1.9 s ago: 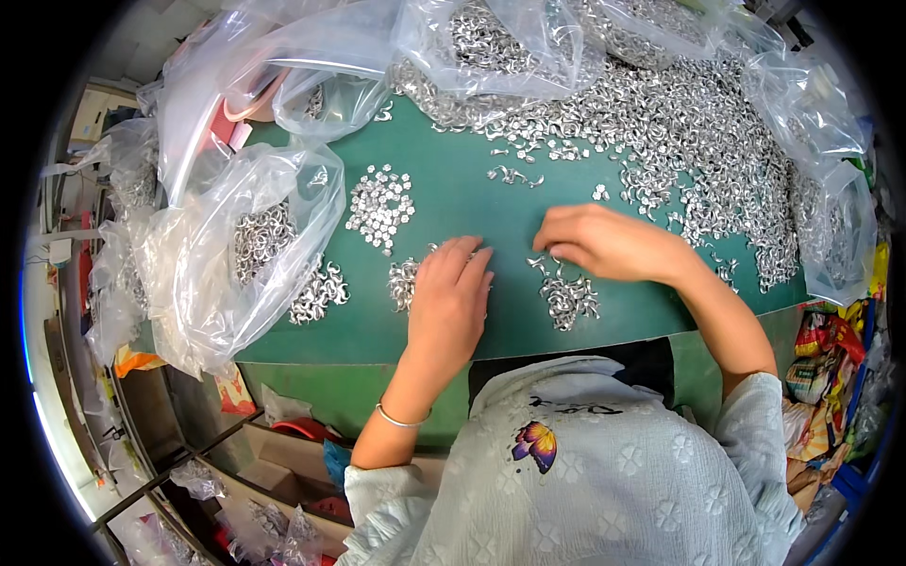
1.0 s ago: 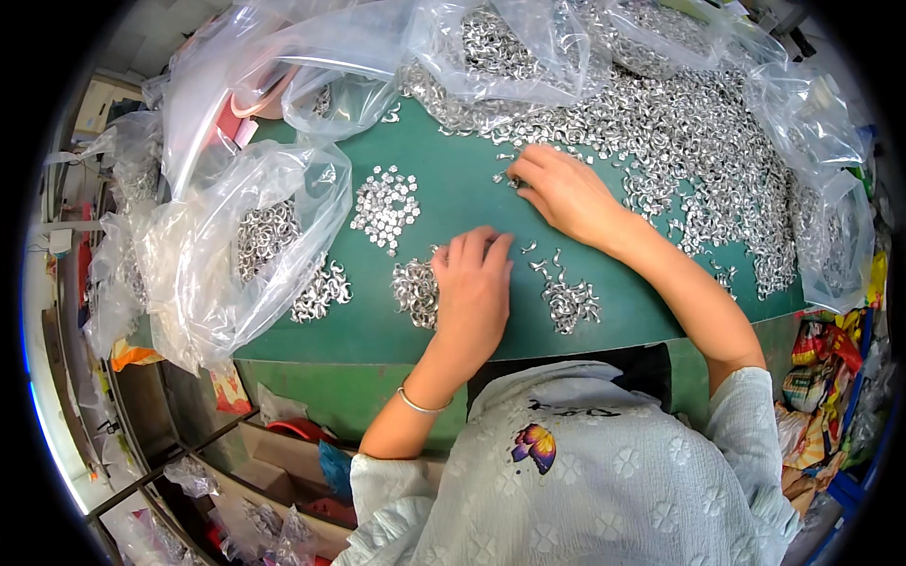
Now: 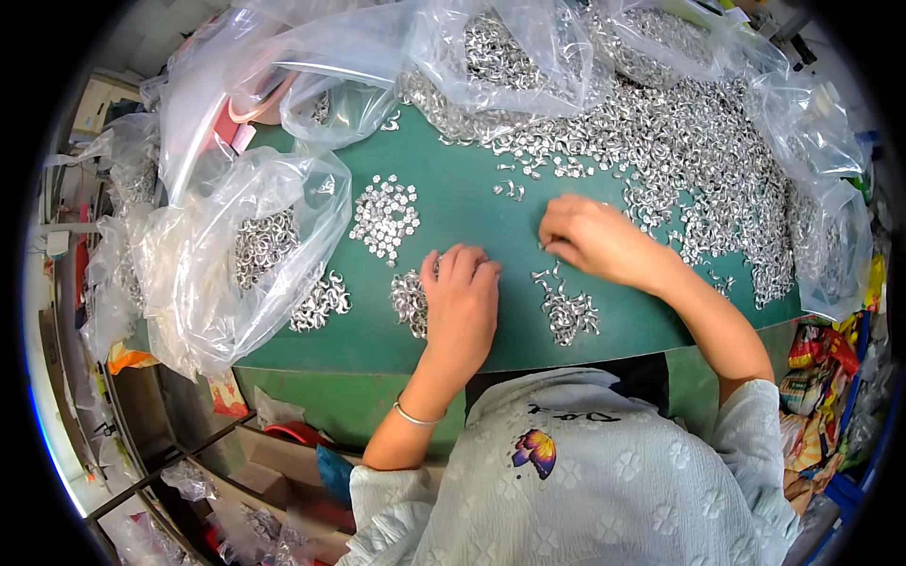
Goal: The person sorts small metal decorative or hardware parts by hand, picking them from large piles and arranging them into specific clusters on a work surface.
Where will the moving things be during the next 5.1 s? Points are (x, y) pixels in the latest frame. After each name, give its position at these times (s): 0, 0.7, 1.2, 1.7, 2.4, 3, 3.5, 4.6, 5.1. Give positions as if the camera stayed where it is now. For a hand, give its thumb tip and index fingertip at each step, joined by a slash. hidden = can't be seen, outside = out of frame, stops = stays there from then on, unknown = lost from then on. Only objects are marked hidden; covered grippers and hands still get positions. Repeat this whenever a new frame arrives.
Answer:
small bunch of curved silver metal pieces: (511, 190) (517, 255) hidden hidden hidden hidden hidden hidden hidden
left hand: (492, 281)/(498, 262) (487, 282)/(488, 255) (484, 281)/(485, 264) (539, 289)/(551, 250) (571, 301)/(578, 270) (563, 290)/(561, 240) (575, 303)/(584, 267) (579, 302)/(578, 248) (563, 295)/(560, 239)
right hand: (550, 249)/(553, 241) (515, 267)/(503, 248) (536, 200)/(538, 197) (545, 196)/(534, 177) (565, 180)/(560, 161) (575, 252)/(574, 242) (549, 162)/(546, 154) (584, 206)/(576, 194) (597, 221)/(594, 214)

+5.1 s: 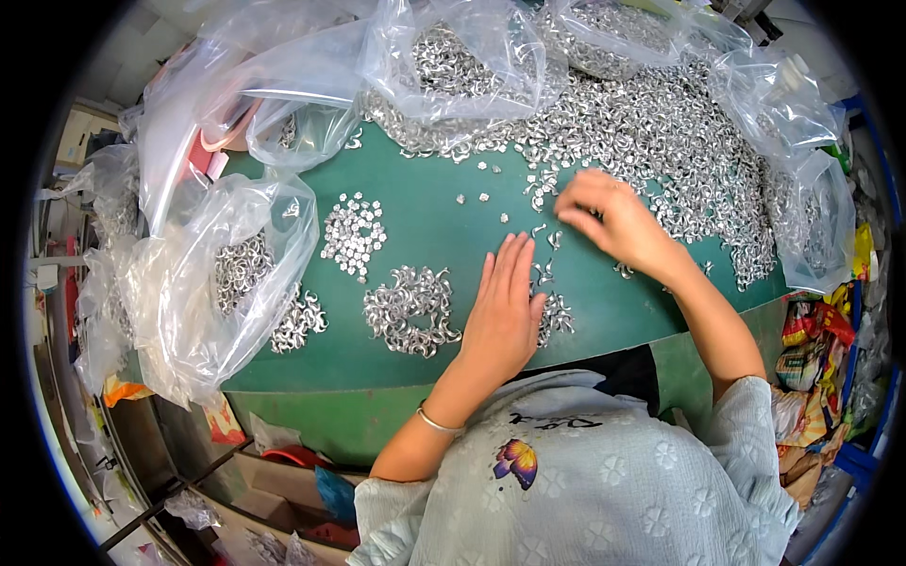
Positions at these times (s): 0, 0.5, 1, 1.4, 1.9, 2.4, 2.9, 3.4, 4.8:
right hand: (563, 220)/(561, 212) (557, 216)/(551, 206) (560, 214)/(557, 206) (561, 214)/(555, 202) (564, 208)/(564, 194) (563, 199)/(569, 191) (567, 238)/(563, 224) (574, 201)/(576, 196) (535, 201)/(533, 193)

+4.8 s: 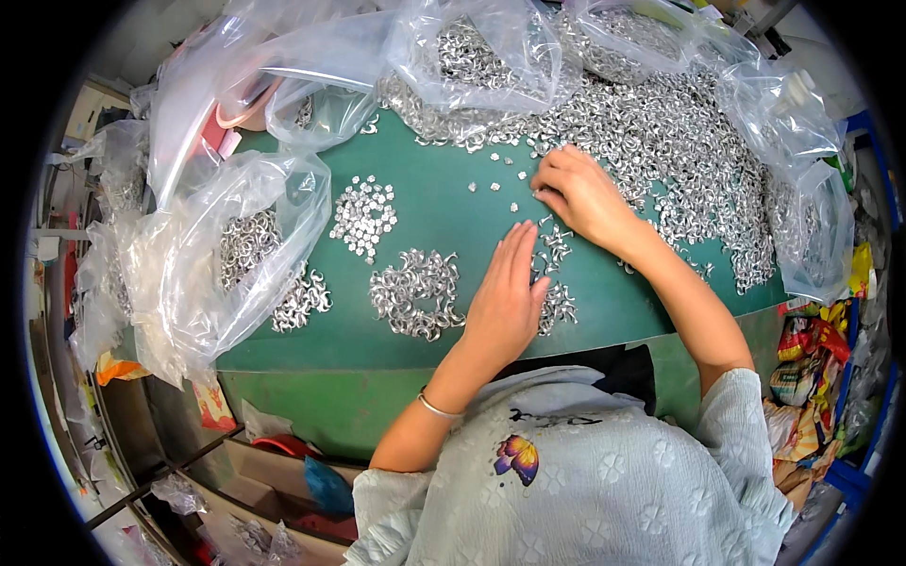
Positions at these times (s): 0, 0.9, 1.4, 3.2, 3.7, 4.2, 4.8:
left hand: (542, 281)/(530, 225) (582, 374)/(589, 367) (590, 355)/(595, 342) (523, 340)/(542, 343) (506, 313)/(512, 289) (537, 287)/(538, 249) (563, 303)/(571, 266)
right hand: (543, 195)/(542, 187) (566, 241)/(553, 207) (587, 218)/(578, 186) (572, 242)/(551, 215) (584, 253)/(561, 232) (552, 262)/(552, 252) (525, 190)/(522, 178)

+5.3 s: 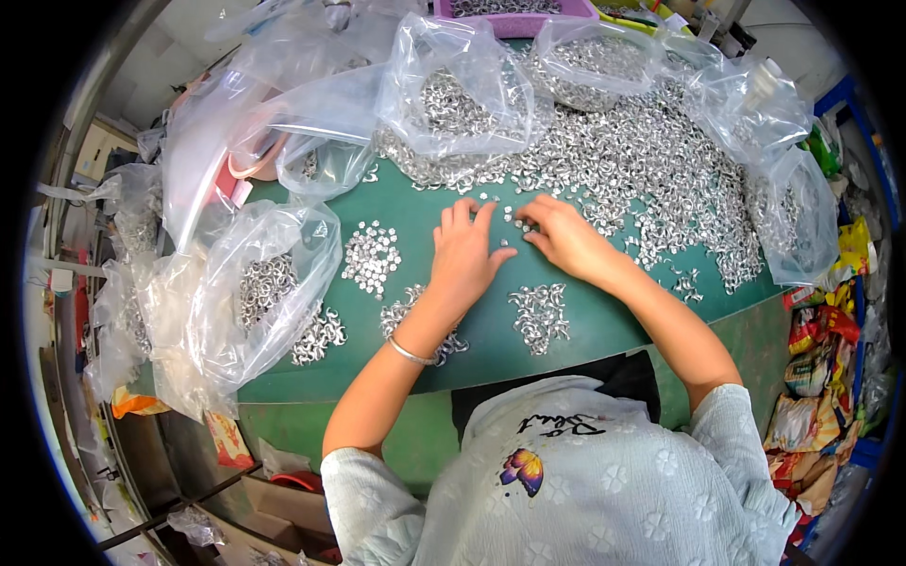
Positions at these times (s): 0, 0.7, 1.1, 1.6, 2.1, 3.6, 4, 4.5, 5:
bunch of small silver flower-shaped pieces: (507, 215) (512, 230) (470, 242) (431, 226) (421, 223) (421, 238) stops
small curved silver metal piece: hidden hidden hidden hidden hidden (439, 261) (439, 260) (467, 261) (476, 281)
left hand: (500, 250)/(490, 205) (516, 249)/(512, 210) (476, 261)/(472, 215) (446, 247)/(449, 228) (439, 251)/(444, 227) (397, 305)/(393, 281) (405, 301)/(400, 279) (408, 303)/(407, 281) (410, 310)/(416, 291)
right hand: (531, 238)/(527, 217) (524, 241)/(515, 219) (476, 252)/(464, 227) (514, 234)/(506, 202) (525, 262)/(509, 227) (543, 250)/(526, 224) (454, 273)/(447, 258) (472, 269)/(464, 256) (478, 285)/(469, 281)

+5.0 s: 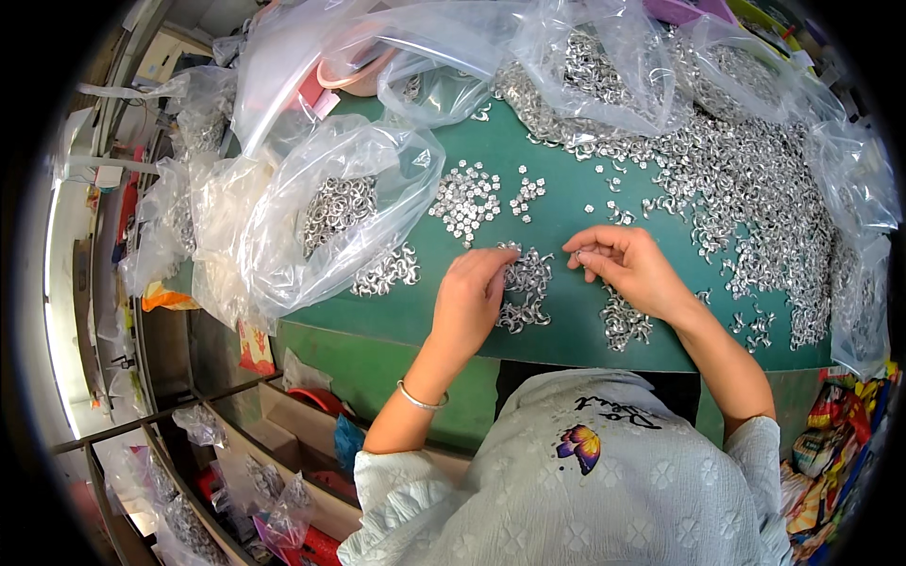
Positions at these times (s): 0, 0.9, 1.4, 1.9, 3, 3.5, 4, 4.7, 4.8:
small curved silver metal piece: hidden hidden hidden hidden hidden hidden hidden (653, 214) (645, 230)
left hand: (497, 264)/(509, 247) (410, 277)/(403, 274) (569, 246)/(575, 212) (600, 234)/(600, 220) (605, 271)/(620, 251) (603, 266)/(621, 241) (593, 272)/(606, 252) (535, 275)/(552, 256) (532, 273)/(550, 254)
right hand: (577, 259)/(567, 252) (599, 281)/(588, 272) (638, 226)/(634, 211) (651, 246)/(650, 232) (635, 270)/(635, 256) (663, 251)/(665, 235) (656, 269)/(655, 253) (654, 225)/(655, 210) (649, 238)/(650, 222)

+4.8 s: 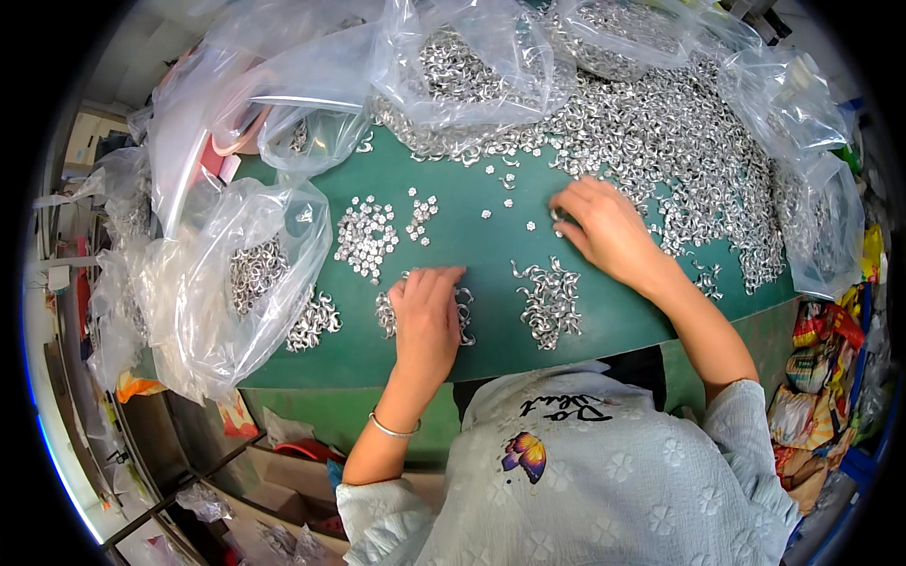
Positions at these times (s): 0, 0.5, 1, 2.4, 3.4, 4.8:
small curved silver metal piece: (555, 218) (533, 244) (516, 257) hidden hidden hidden
left hand: (447, 292)/(459, 269) (430, 293)/(436, 257) (463, 303)/(466, 287) (566, 304)/(576, 275) (571, 291)/(576, 262) (529, 272)/(534, 242)
right hand: (562, 225)/(558, 208) (538, 255)/(531, 236) (524, 265)/(519, 255) (532, 185)/(535, 178) (595, 203)/(587, 208) (565, 239)/(560, 214)

